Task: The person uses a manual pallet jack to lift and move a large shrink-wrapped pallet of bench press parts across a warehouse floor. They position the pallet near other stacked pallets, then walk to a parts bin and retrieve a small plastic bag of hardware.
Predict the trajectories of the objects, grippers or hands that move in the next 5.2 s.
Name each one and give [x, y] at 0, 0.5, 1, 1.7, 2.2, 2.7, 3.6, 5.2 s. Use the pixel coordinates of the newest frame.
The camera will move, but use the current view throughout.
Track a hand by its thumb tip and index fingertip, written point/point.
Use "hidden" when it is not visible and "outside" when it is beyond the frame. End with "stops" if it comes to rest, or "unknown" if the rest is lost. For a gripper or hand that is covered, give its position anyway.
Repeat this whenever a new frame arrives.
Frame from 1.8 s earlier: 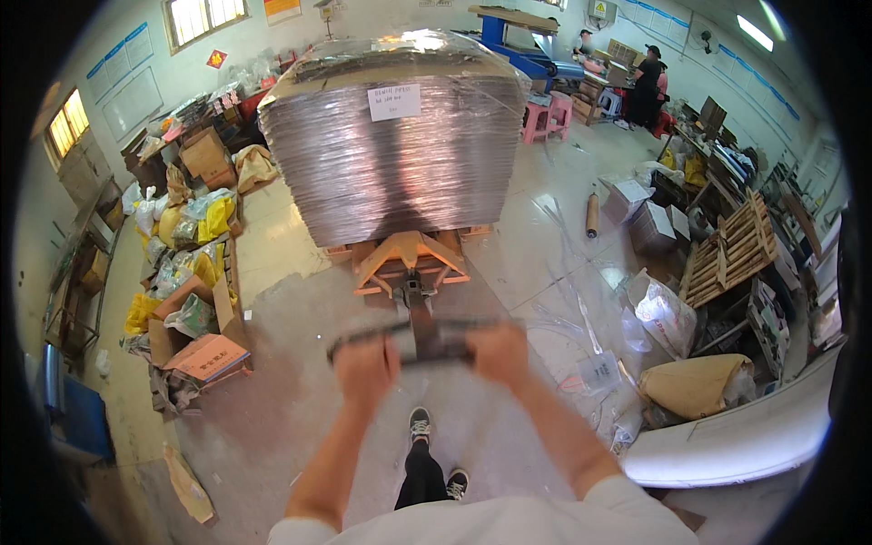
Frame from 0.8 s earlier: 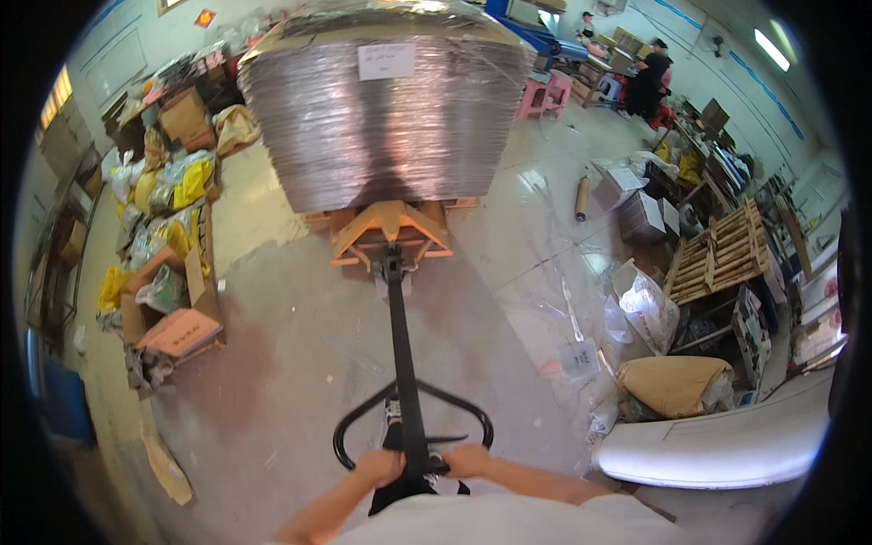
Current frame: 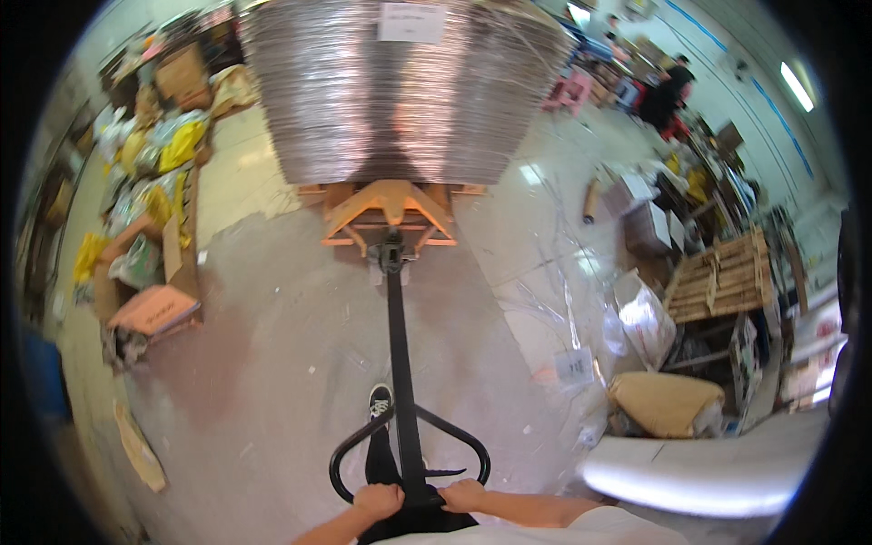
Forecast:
orange pallet jack with black handle: [392, 253] [372, 254] [373, 253] [392, 251] [390, 255] [397, 255] [394, 258] [392, 245]
shrink-wrapped pallet with white label: [402, 89] [340, 139] [357, 94] [400, 97] [395, 108] [411, 129] [418, 136] [410, 132]
left hand: [402, 492]/[392, 497] [396, 489]/[374, 495] [403, 499]/[382, 487] [414, 502]/[386, 493] [403, 514]/[390, 506] [404, 509]/[382, 503] [403, 503]/[387, 495] [399, 498]/[383, 494]
right hand: [444, 510]/[448, 498] [441, 508]/[448, 491] [467, 491]/[468, 477] [473, 492]/[473, 476] [435, 504]/[435, 492] [440, 506]/[439, 494] [424, 500]/[423, 489] [419, 497]/[417, 489]

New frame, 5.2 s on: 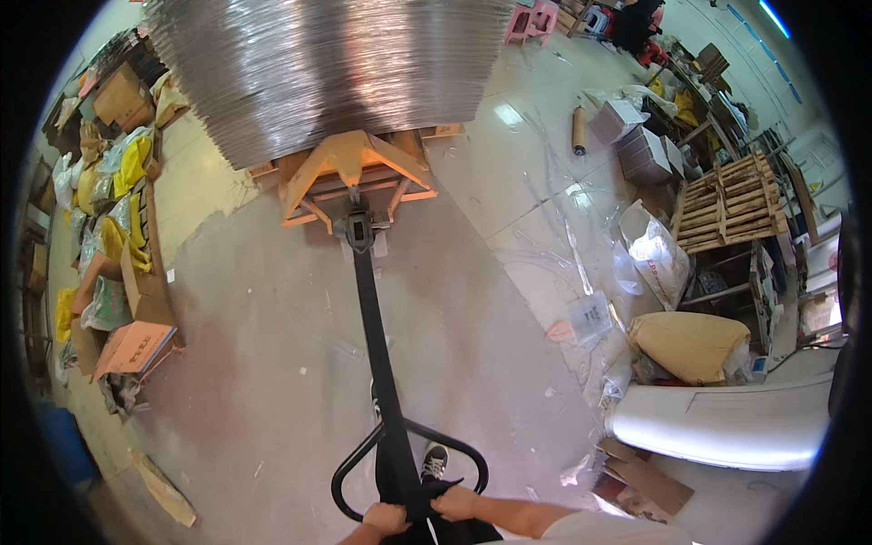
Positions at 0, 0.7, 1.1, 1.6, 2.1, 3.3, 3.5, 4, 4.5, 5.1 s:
orange pallet jack with black handle: [358, 228] [360, 241] [323, 245] [362, 207] [342, 233] [453, 437] [504, 488] [577, 511] [592, 497] [500, 501]
shrink-wrapped pallet with white label: [331, 65] [333, 108] [293, 53] [340, 55] [313, 52] [345, 27] stops
left hand: [420, 534]/[401, 530] [408, 532]/[394, 524] outside [409, 539]/[394, 532] outside outside outside unknown
right hand: [444, 526]/[439, 517] [434, 524]/[431, 514] outside [442, 534]/[441, 520] outside outside outside outside outside outside

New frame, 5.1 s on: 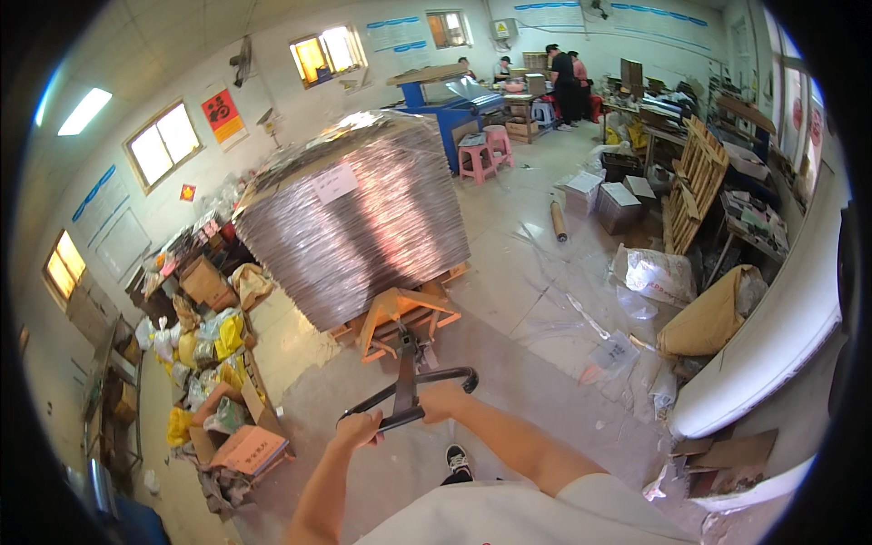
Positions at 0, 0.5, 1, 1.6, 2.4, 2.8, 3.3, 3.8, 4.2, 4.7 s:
orange pallet jack with black handle: [407, 343] [387, 378] [386, 362] [399, 347] [402, 343] [405, 342] [405, 342] [394, 394] [404, 435] [436, 444]
shrink-wrapped pallet with white label: [357, 222] [357, 222] [357, 222] [357, 222] [357, 222] [357, 222] [357, 222] [333, 287] [347, 356] [394, 379]
left hand: [377, 426]/[375, 425] [375, 425]/[372, 434] [372, 419]/[369, 431] [374, 415]/[373, 432] [372, 415]/[372, 435] [374, 415]/[374, 434] [387, 420]/[384, 435] [388, 435]/[384, 433] [410, 462]/[409, 464] [449, 470]/[447, 474]
right hand: [429, 415]/[432, 406] [431, 427]/[435, 415] [429, 421]/[433, 410] [431, 419]/[436, 411] [434, 420]/[437, 412] [434, 420]/[438, 413] [437, 415]/[443, 408] [439, 428]/[443, 414] [458, 454]/[462, 440] [494, 461]/[494, 449]

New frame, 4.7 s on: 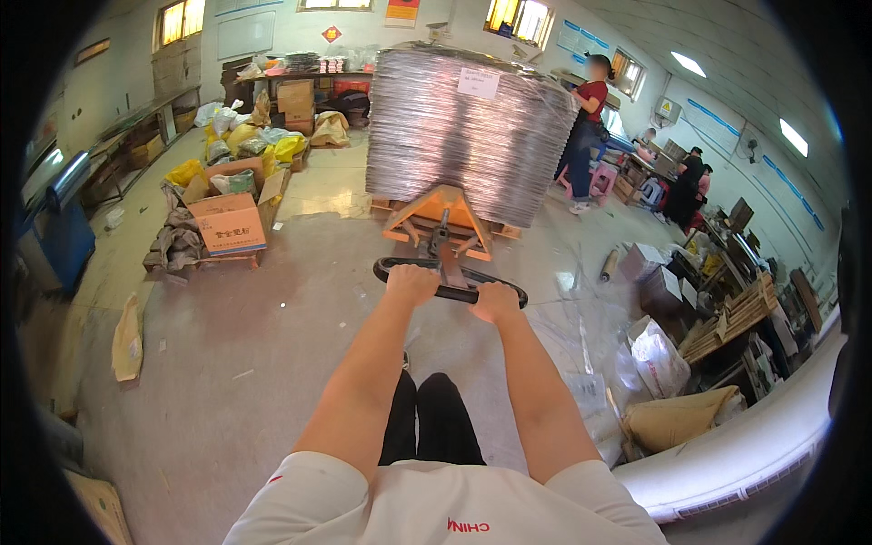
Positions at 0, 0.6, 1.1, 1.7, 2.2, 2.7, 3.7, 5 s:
orange pallet jack with black handle: [440, 240] [460, 196] [427, 253] [463, 272] [418, 309] [433, 501] hidden hidden
shrink-wrapped pallet with white label: [467, 136] [482, 92] [447, 147] [499, 140] [454, 137] [514, 285] hidden hidden
left hand: [429, 277]/[419, 288] [443, 267]/[437, 275] [429, 296]/[425, 298] [445, 360]/[438, 361] [395, 435]/[387, 434] outside unknown
right hand: [475, 306]/[481, 298] [493, 293]/[496, 288] [473, 319]/[482, 309] [494, 379]/[499, 366] [459, 460]/[470, 450] outside unknown

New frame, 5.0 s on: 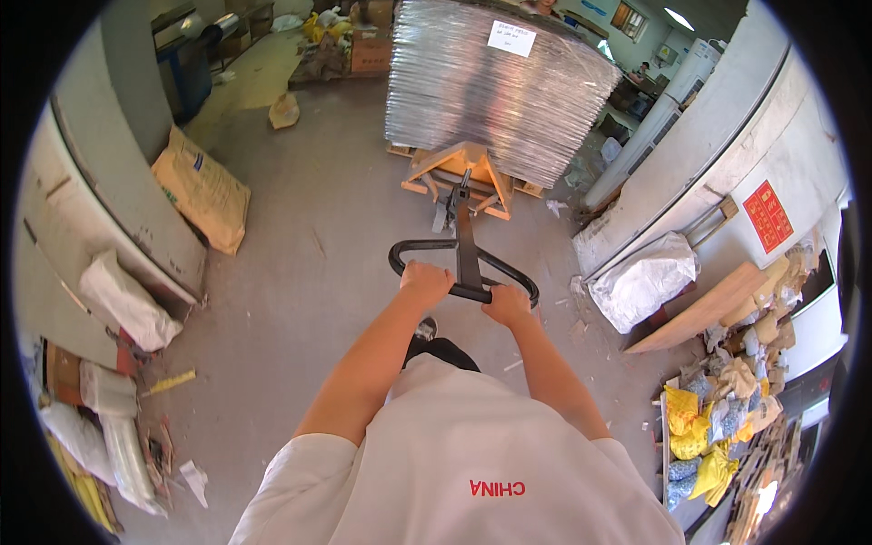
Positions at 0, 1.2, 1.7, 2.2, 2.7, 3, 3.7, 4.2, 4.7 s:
orange pallet jack with black handle: [461, 199] outside hidden hidden hidden hidden hidden hidden hidden
shrink-wrapped pallet with white label: [490, 89] outside hidden hidden hidden hidden hidden hidden hidden
left hand: [443, 281]/[435, 284] outside unknown
right hand: [488, 308]/[494, 301] outside unknown

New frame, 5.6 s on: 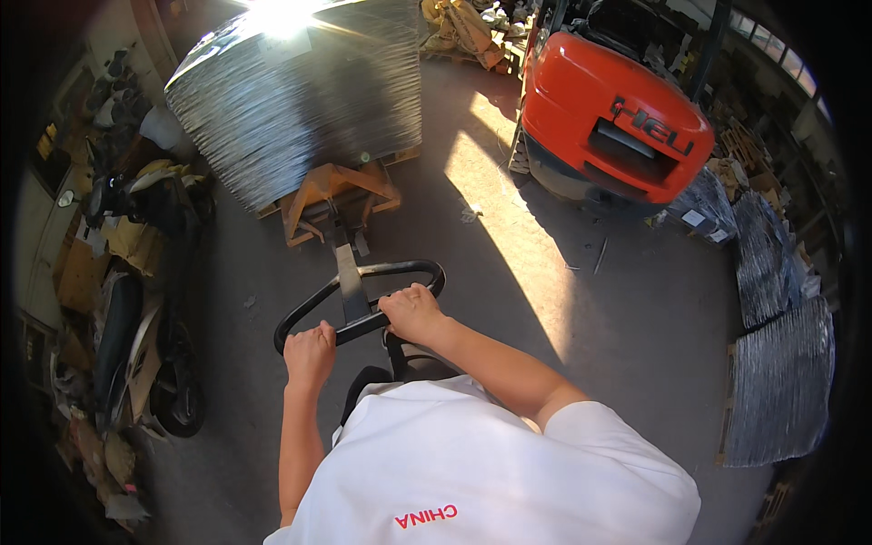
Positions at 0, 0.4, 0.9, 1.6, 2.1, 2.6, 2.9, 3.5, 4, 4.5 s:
orange pallet jack with black handle: [338, 229] [492, 427] [640, 542] outside hidden hidden hidden hidden hidden hidden
shrink-wrapped pallet with white label: [302, 95] [472, 292] [693, 528] hidden hidden hidden hidden hidden hidden hidden
left hand: [323, 322]/[320, 343] [489, 504]/[479, 513] outside outside unknown
right hand: [392, 323]/[392, 313] [538, 476]/[541, 467] [654, 532]/[657, 527] [713, 543]/[715, 539] outside unknown

